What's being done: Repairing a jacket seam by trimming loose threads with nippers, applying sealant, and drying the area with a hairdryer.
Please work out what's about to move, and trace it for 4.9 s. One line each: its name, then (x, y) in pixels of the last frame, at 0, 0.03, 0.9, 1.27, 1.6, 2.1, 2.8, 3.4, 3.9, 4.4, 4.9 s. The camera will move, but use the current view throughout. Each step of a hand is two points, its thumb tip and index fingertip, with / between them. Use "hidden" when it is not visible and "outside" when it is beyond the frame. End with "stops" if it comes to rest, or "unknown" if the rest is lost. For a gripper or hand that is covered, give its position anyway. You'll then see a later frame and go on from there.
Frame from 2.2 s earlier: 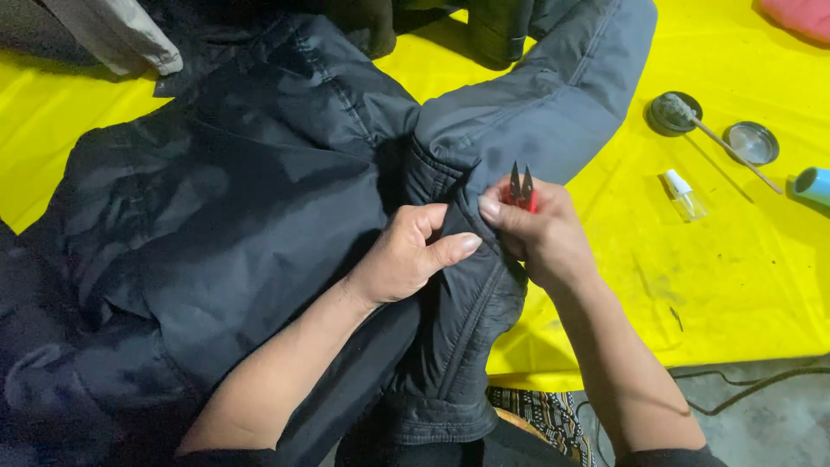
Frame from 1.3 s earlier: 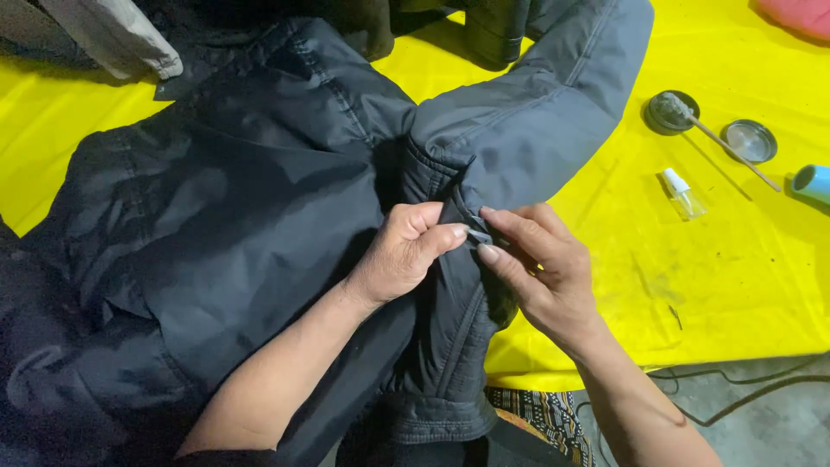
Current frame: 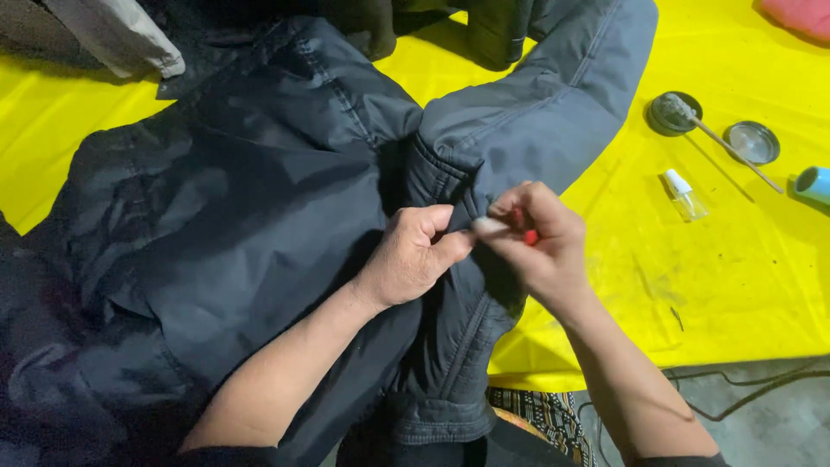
red thread nippers: (521, 232) (517, 230) (511, 217) (506, 202) (503, 190) (481, 247) (474, 240) (504, 241) (481, 254) (482, 243) (486, 251)
left hand: (471, 230)/(456, 256) (470, 230)/(453, 255) (471, 270)/(412, 155) (445, 268)/(457, 184) (455, 257)/(472, 201) (449, 266)/(465, 196) (451, 271)/(463, 192) (455, 270)/(468, 188) stops
right hand: (475, 224)/(493, 218) (474, 223)/(492, 218) (465, 218)/(485, 225) (471, 212)/(486, 221) (473, 206)/(469, 201) (467, 262)/(464, 225) (470, 247)/(467, 220) (478, 234)/(470, 227) (459, 242)/(464, 229) (468, 226)/(465, 221) (469, 235)/(466, 226)

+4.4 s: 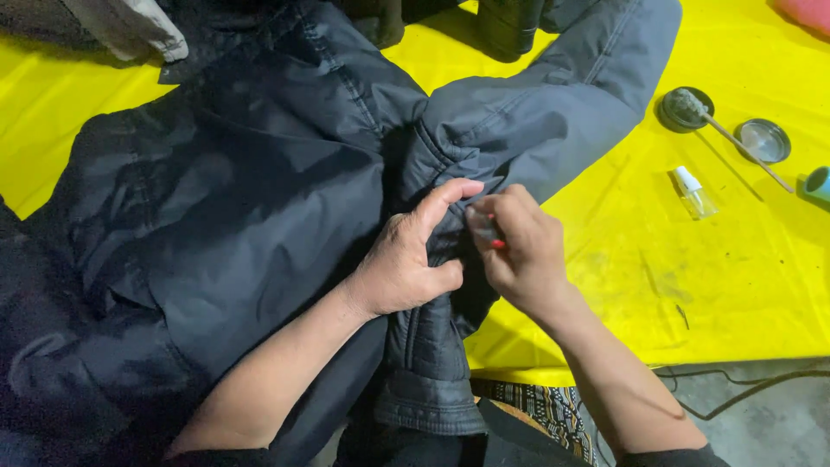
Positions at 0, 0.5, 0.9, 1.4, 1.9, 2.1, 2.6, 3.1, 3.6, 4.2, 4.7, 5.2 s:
red thread nippers: (492, 237) (496, 246) (517, 235) (515, 205) (508, 228) (497, 239) (484, 237) (494, 250) (493, 241) (503, 244) (494, 219) (497, 231)
left hand: (459, 266)/(479, 182) (463, 266)/(484, 181) (443, 249)/(461, 173) (474, 253)/(474, 201) (466, 241)/(460, 195) (469, 241)/(463, 195) (466, 242)/(463, 195) (473, 244)/(467, 196) (467, 242)/(468, 195) (463, 239)/(460, 194) (400, 184)/(392, 146) (423, 198)/(412, 157)
right hand: (478, 220)/(475, 215) (479, 230)/(477, 221) (484, 232)/(486, 213) (484, 226)/(483, 224) (486, 246)/(496, 198) (480, 252)/(477, 220) (479, 246)/(475, 218) (471, 236)/(473, 222) (468, 230)/(472, 223) (475, 236)/(478, 235) (453, 219)/(463, 190) (450, 231)/(466, 196)

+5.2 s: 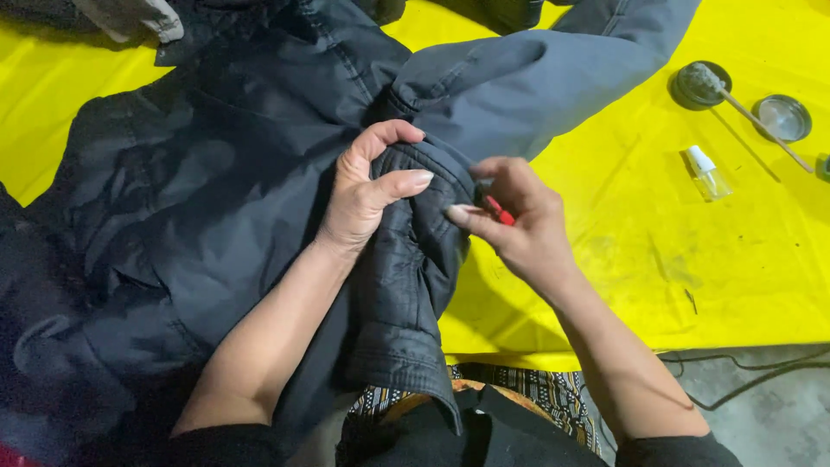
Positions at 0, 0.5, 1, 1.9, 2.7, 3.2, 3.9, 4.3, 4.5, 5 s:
dark navy padded jacket: (314, 192) (322, 189) (325, 188) (328, 190) (328, 190) (328, 191) (329, 188) (331, 189) (328, 189) (332, 195)
red thread nippers: (497, 210) (510, 198) (522, 197) (519, 176) (497, 274) (494, 266) (540, 179) (545, 179) (521, 214) (500, 181)
left hand: (420, 177)/(409, 133) (450, 196)/(440, 137) (447, 210)/(442, 137) (454, 206)/(460, 153) (439, 177)/(443, 155) (446, 189)/(452, 164) (453, 236)/(463, 159) (445, 236)/(459, 154) (427, 228)/(441, 145) (481, 261)/(415, 178)
right hand: (448, 211)/(465, 174) (462, 211)/(467, 193) (476, 217)/(481, 175) (484, 193)/(483, 187) (472, 276)/(448, 229) (464, 262)/(455, 242) (491, 201)/(493, 195) (502, 192)/(506, 189) (482, 227)/(480, 197) (456, 185)/(471, 189)

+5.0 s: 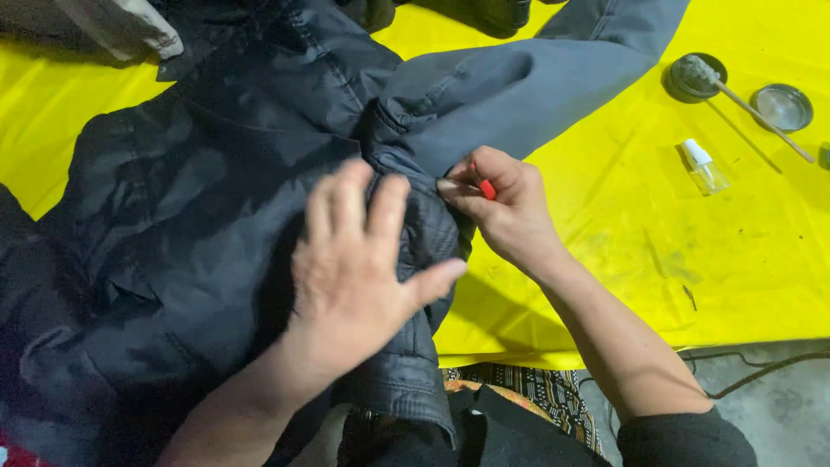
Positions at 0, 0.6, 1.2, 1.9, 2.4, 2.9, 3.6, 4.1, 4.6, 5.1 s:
red thread nippers: (484, 184) (483, 157) (473, 233) (462, 227) (491, 223) (494, 195) (482, 209) (463, 227) (469, 223) (494, 207)
left hand: (463, 264)/(395, 185) (427, 235)/(439, 188) (434, 241)/(439, 172) (437, 240)/(447, 181) (436, 243)/(446, 186) (425, 233)/(434, 177) (422, 232)/(434, 184) (424, 232)/(430, 183) (423, 235)/(429, 185) (425, 241)/(437, 190)
right hand: (441, 189)/(455, 193) (453, 186)/(452, 184) (461, 249)/(454, 203) (459, 239)/(457, 201) (459, 211)/(469, 218) (458, 208)/(465, 207) (478, 227)/(467, 192) (453, 236)/(454, 199) (459, 229)/(458, 203) (454, 213)/(460, 207)

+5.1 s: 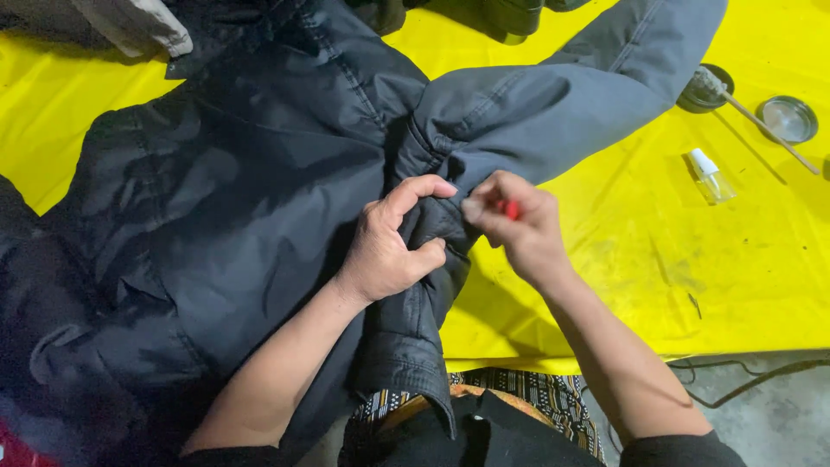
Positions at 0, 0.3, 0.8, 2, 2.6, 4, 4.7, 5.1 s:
dark navy padded jacket: (329, 201) (329, 203) (332, 204) (339, 209) (332, 213) (348, 211) (338, 191) (343, 187)
red thread nippers: (507, 208) (484, 219) (503, 211) (602, 147) (655, 108) (543, 91) (550, 51) (550, 49)
left hand: (439, 240)/(453, 189) (441, 241)/(451, 187) (437, 236)/(444, 183) (482, 366)/(529, 344) (435, 339)/(447, 266) (450, 151)/(438, 113) (537, 271)/(502, 173) (446, 290)/(505, 245)
right hand: (467, 213)/(474, 208) (470, 216)/(471, 204) (463, 213)/(469, 202) (565, 137)/(602, 113) (608, 97)/(647, 99) (535, 92)/(531, 84) (549, 49)/(555, 33) (548, 47)/(551, 27)

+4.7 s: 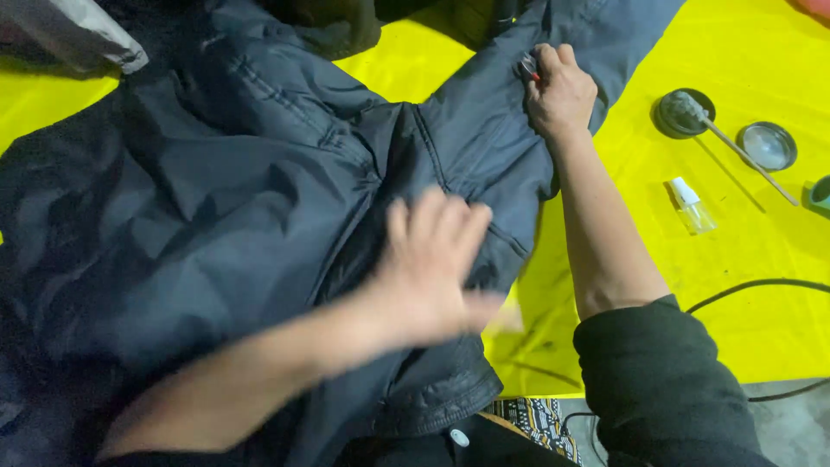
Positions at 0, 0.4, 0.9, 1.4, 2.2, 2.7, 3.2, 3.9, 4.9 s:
dark navy padded jacket: (311, 218) (314, 219) (319, 221) (322, 231) (327, 230) (327, 230) (327, 230) (327, 230) (322, 241)
red thread nippers: (532, 71) (532, 68) (535, 66) (485, 100) (542, 164) (726, 159) (719, 214) stops
wooden stick swab with gray tip: (733, 145) (733, 145) (733, 145) (733, 145) (733, 145) (733, 145) (731, 141) (731, 111) (598, 177)
left hand: (518, 323)/(482, 210) (424, 329)/(485, 283) (466, 353)/(498, 320) (485, 285)/(484, 237) (507, 298)/(503, 240) (503, 293)/(498, 241) (503, 292)/(496, 239) (510, 300)/(500, 235) (493, 288)/(468, 234)
right hand: (531, 69)/(537, 53) (530, 66)/(533, 45) (532, 63)/(533, 48) (456, 110)/(432, 114) (507, 179)/(482, 174) (696, 172)/(720, 157) (738, 157)/(739, 146) (737, 123)/(726, 87) (598, 189)/(571, 161)

